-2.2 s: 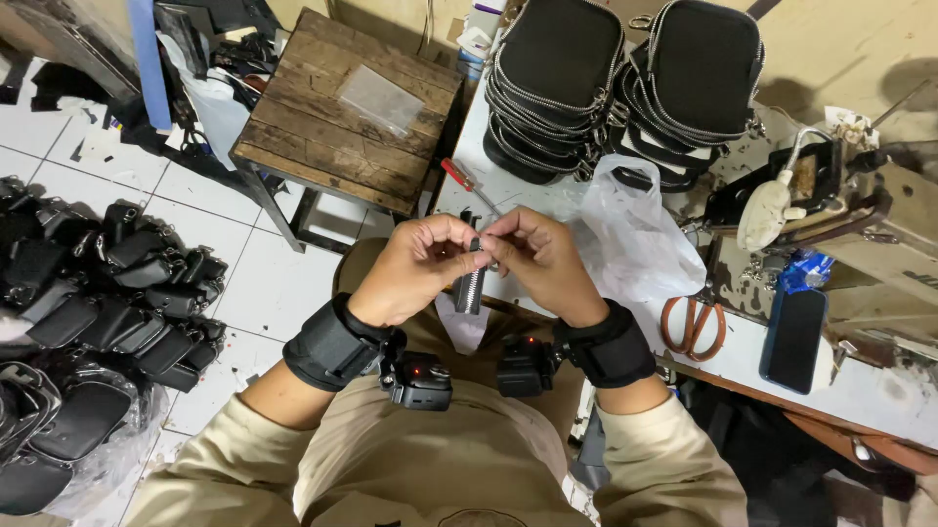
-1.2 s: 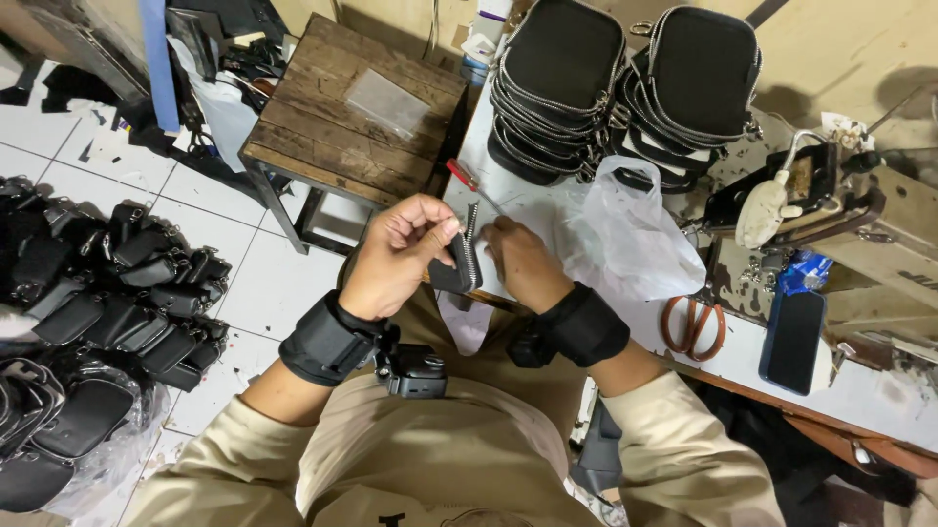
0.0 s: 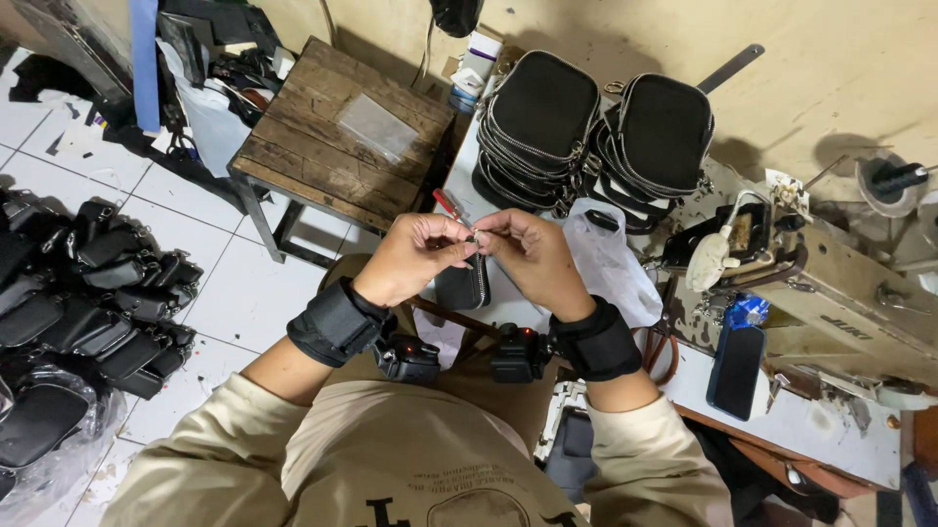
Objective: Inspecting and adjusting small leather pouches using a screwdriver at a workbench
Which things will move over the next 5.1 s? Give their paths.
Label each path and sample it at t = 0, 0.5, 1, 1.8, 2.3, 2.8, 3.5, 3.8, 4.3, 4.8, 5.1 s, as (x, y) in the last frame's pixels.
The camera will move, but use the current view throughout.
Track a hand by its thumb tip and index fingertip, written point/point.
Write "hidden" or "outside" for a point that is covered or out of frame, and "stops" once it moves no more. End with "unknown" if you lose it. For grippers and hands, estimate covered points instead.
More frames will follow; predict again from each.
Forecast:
small black zippered leather pouch: (462, 283) (466, 277) (474, 274) (478, 272) (480, 279) (481, 283) (494, 270) (502, 273) stops
left hand: (479, 248)/(476, 237) (483, 245)/(479, 233) (479, 235)/(482, 236) (480, 245)/(482, 249) (484, 255)/(482, 261) (482, 258)/(482, 264) (480, 235)/(481, 245) (491, 235)/(489, 245) stops
right hand: (477, 238)/(473, 222) (484, 233)/(475, 222) (494, 244)/(494, 237) (489, 261)/(497, 261) (491, 277)/(498, 277) (490, 275)/(494, 275) (483, 269)/(503, 246) (493, 261)/(505, 244) stops

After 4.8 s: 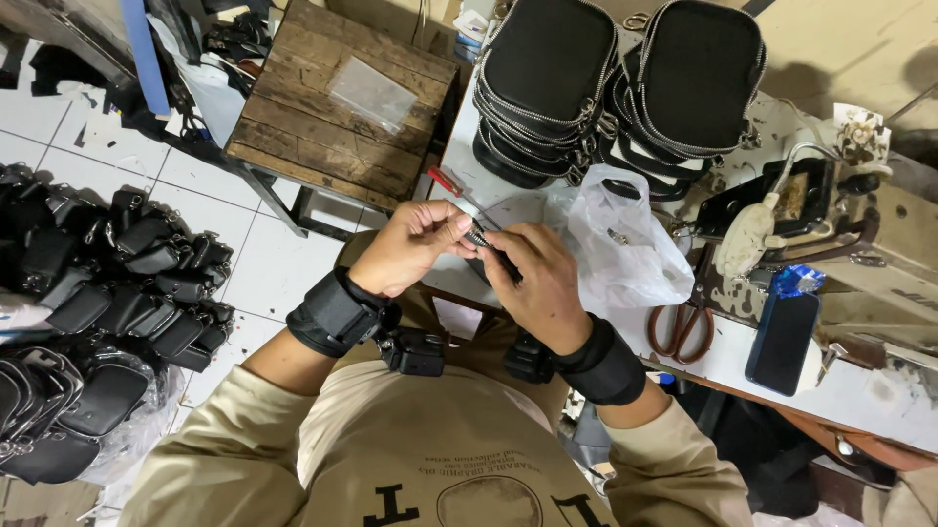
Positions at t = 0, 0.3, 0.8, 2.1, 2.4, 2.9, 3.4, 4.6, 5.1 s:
small black zippered leather pouch: (491, 262) (491, 263) (493, 260) (497, 263) (496, 268) (491, 268) (443, 258) (445, 268) (461, 255)
left hand: (473, 219)/(476, 234) (476, 221)/(479, 232) (476, 218)/(479, 226) (489, 224)/(489, 235) (498, 233)/(494, 238) (492, 224)/(491, 230) (454, 209)/(452, 214) (450, 208)/(452, 231) (464, 213)/(462, 220)
right hand: (482, 248)/(488, 237) (481, 246)/(489, 236) (483, 244)/(493, 236) (483, 247)/(498, 236) (488, 240)/(495, 236) (480, 245)/(497, 235) (486, 231)/(482, 222) (456, 250)/(466, 220) (457, 235)/(467, 219)

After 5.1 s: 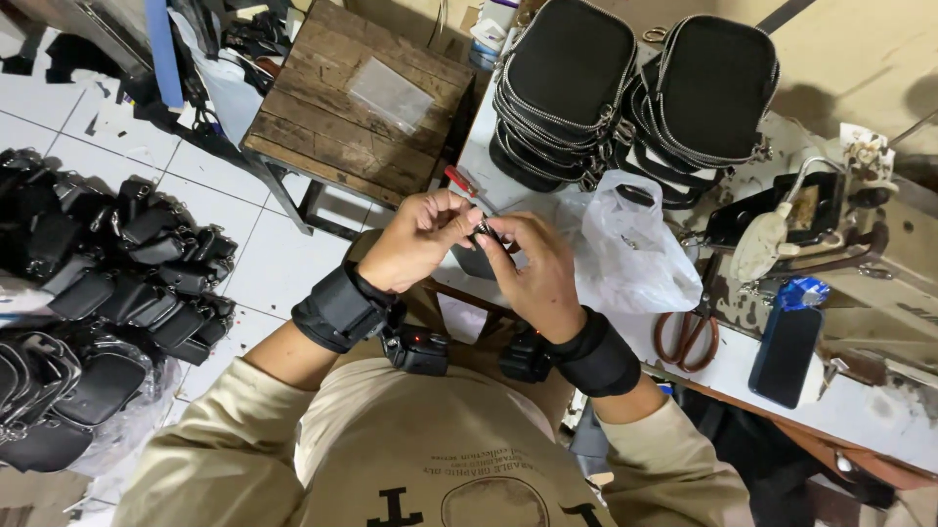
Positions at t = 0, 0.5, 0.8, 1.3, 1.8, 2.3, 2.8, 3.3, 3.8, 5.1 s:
small black zippered leather pouch: (479, 255) (478, 255) (478, 255) (480, 259) (479, 264) (477, 268) (475, 270) (461, 258) stops
red-handled screwdriver: (472, 193) (472, 193) (472, 193) (472, 193) (472, 193) (472, 193) (472, 193) (472, 193) (488, 208) (636, 180)
left hand: (484, 215)/(481, 222) (477, 215)/(478, 218) (474, 208)/(476, 220) (484, 215)/(481, 228) (488, 223)/(485, 230) (484, 243)/(486, 230) (480, 246)/(481, 230) (467, 226)/(468, 226) (470, 210)/(462, 217) (473, 205)/(468, 215)
right hand: (478, 235)/(488, 219) (478, 238)/(486, 225) (482, 236)/(490, 223) (482, 241)/(488, 227) (481, 241)/(491, 229) (477, 248)/(496, 235) (475, 253)/(493, 237) (512, 207)/(511, 205) (490, 221)/(490, 202) (666, 168)/(668, 161)

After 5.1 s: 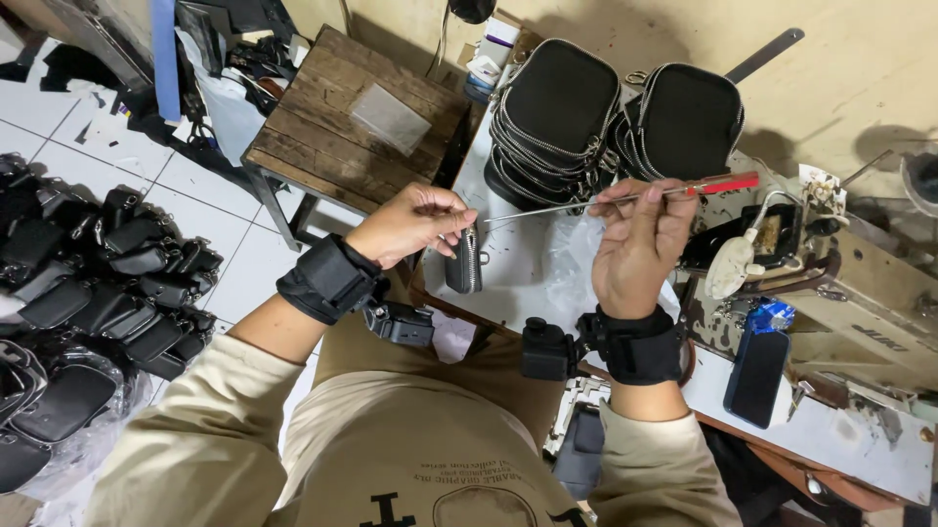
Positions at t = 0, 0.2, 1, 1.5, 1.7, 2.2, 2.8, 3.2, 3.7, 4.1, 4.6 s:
small black zippered leather pouch: (463, 262) (464, 261) (469, 265) (459, 242) (458, 243) (450, 240) (469, 240) (480, 242) (467, 238) (467, 238) (490, 254)
red-handled screwdriver: (630, 199) (615, 200) (602, 205) (575, 224) (573, 217) (578, 226) (588, 215) (615, 216) (548, 189) (501, 228) (484, 196)
left hand: (477, 217)/(471, 227) (477, 217)/(471, 227) (482, 219)/(477, 231) (459, 192)/(461, 203) (456, 192)/(457, 205) (451, 184)/(445, 199) (462, 190)/(456, 206) (507, 281)/(504, 223) (484, 281)/(476, 215) (480, 280)/(478, 217) (503, 291)/(511, 231)
right hand: (656, 190)/(659, 184) (639, 188)/(645, 186) (627, 187)/(630, 190) (599, 201)/(592, 205) (590, 200)/(582, 200) (544, 216)/(527, 227) (561, 209)/(539, 230) (608, 204)/(580, 213) (530, 233)/(529, 236) (531, 270)/(526, 260) (509, 239)/(523, 220)

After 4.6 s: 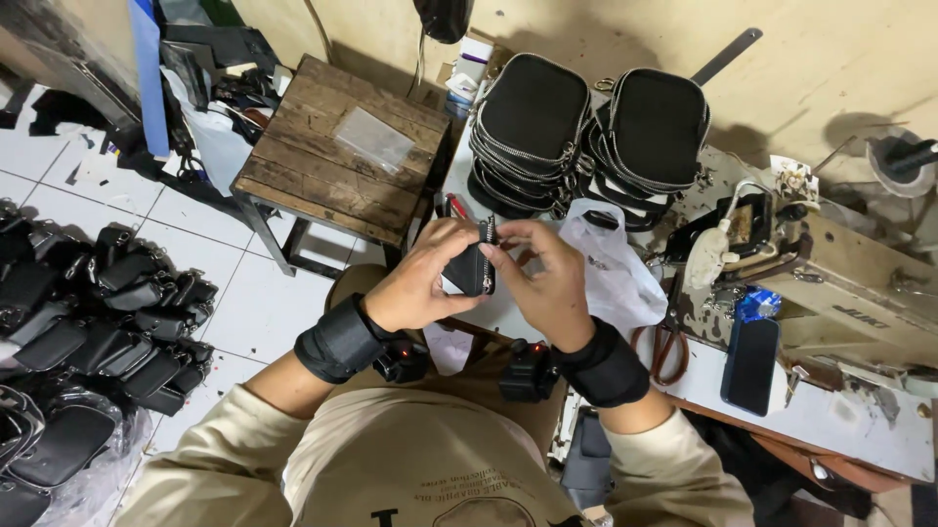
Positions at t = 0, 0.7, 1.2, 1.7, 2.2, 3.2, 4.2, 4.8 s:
small black zippered leather pouch: (469, 266) (469, 270) (470, 255) (476, 272) (474, 280) (471, 275) (449, 267) (443, 270)
red-handled screwdriver: (459, 209) (459, 209) (459, 209) (459, 209) (459, 209) (459, 209) (489, 239) (558, 199)
left hand: (486, 301)/(489, 242) (480, 301)/(494, 243) (479, 293)/(492, 229) (485, 310)/(499, 251) (483, 312)/(502, 251) (487, 309)/(496, 242) (466, 297)/(471, 232) (457, 297)/(468, 235)
right hand: (485, 251)/(498, 231) (491, 256)/(502, 243) (503, 253)/(514, 228) (510, 238)/(524, 228) (486, 277)/(500, 252) (491, 259)/(490, 250) (532, 300)/(526, 268) (539, 275)/(535, 265)

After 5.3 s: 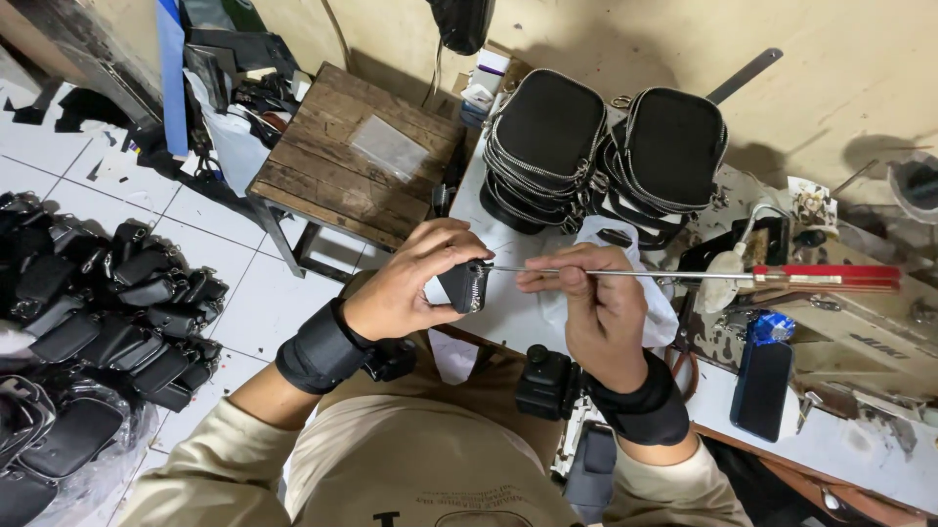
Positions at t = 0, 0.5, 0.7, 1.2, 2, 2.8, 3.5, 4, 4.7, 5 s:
small black zippered leather pouch: (462, 285) (469, 293) (465, 284) (466, 286) (484, 237) (475, 267) (471, 277) stops
red-handled screwdriver: (696, 274) (642, 317) (714, 319) (642, 332) (541, 158) (518, 153) (518, 163) (514, 185) (445, 286) (439, 340)
left hand: (468, 310)/(490, 253) (471, 317)/(497, 262) (475, 313)/(496, 251) (479, 319)/(494, 251) (490, 273)/(459, 180) (493, 294)/(498, 249) (477, 299)/(490, 249) (480, 298)/(500, 249) (482, 299)/(498, 241) (495, 288)/(498, 248)
right hand: (572, 268)/(557, 265) (519, 280)/(506, 280) (558, 280)/(542, 279) (529, 280)/(505, 272) (519, 231)/(518, 223) (504, 248)/(510, 227) (499, 252)/(505, 247) (501, 266)/(511, 255) (486, 274)/(494, 265) (483, 272)/(488, 266)

